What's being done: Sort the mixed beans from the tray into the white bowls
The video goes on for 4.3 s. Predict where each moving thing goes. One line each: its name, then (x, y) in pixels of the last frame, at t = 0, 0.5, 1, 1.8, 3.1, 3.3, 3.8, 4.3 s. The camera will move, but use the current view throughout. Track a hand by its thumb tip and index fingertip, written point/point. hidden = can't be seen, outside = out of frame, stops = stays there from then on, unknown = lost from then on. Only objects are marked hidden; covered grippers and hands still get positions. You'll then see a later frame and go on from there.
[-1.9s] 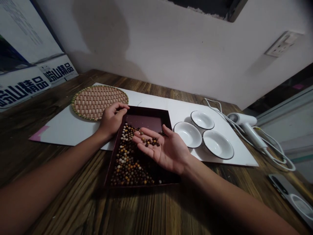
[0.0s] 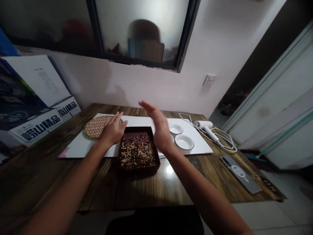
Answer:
left hand: (129, 122)/(126, 114) (132, 137)/(132, 133) (135, 137)/(138, 132) (137, 142)/(137, 143) (137, 139)/(140, 140) (137, 138)/(140, 139) stops
right hand: (152, 112)/(139, 100) (137, 147)/(136, 140) (142, 147)/(138, 147) (143, 144)/(138, 145) (149, 139)/(142, 134) (148, 138)/(143, 133) (140, 149)/(130, 148) (140, 148)/(132, 149)

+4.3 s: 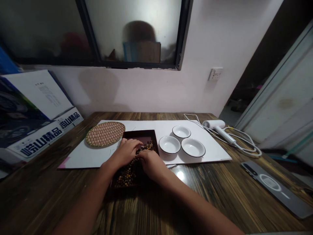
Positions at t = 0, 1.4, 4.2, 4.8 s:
left hand: (138, 145)/(143, 145) (135, 142)/(138, 141) (130, 136)/(133, 137) (130, 137)/(133, 137)
right hand: (142, 159)/(133, 160) (150, 145)/(144, 141) (168, 112)/(159, 111) (143, 153)/(140, 160)

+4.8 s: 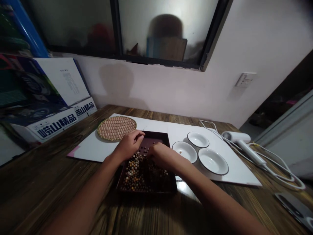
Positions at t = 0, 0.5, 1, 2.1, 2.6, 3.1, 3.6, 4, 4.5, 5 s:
right hand: (154, 156)/(150, 163) (152, 157)/(148, 160) (151, 157)/(147, 159) (148, 159)/(147, 164) (147, 160)/(145, 164) (182, 145)/(179, 146) (191, 139)/(184, 141) (162, 152)/(156, 155) (154, 158)/(150, 162) (155, 161)/(149, 163)

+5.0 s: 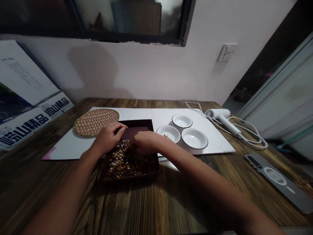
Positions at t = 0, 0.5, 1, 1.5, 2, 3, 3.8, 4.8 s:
right hand: (139, 149)/(134, 151) (138, 149)/(134, 152) (147, 135)/(145, 138) (161, 131)/(154, 131) (145, 147)/(143, 151) (165, 125)/(159, 128) (144, 147)/(144, 150) unknown

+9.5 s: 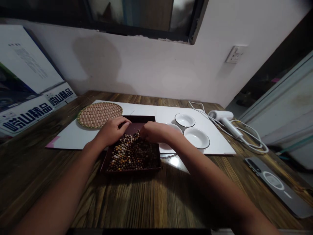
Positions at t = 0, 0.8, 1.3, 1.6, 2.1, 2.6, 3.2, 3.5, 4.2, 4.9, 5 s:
right hand: (148, 138)/(145, 142) (169, 127)/(165, 129) (153, 138)/(151, 143) (152, 138)/(150, 142) (150, 137)/(147, 139) (149, 141)/(147, 145) (148, 142)/(146, 146) (148, 143)/(146, 146) (166, 128)/(158, 126) (150, 144)/(148, 148) (150, 144)/(147, 148)

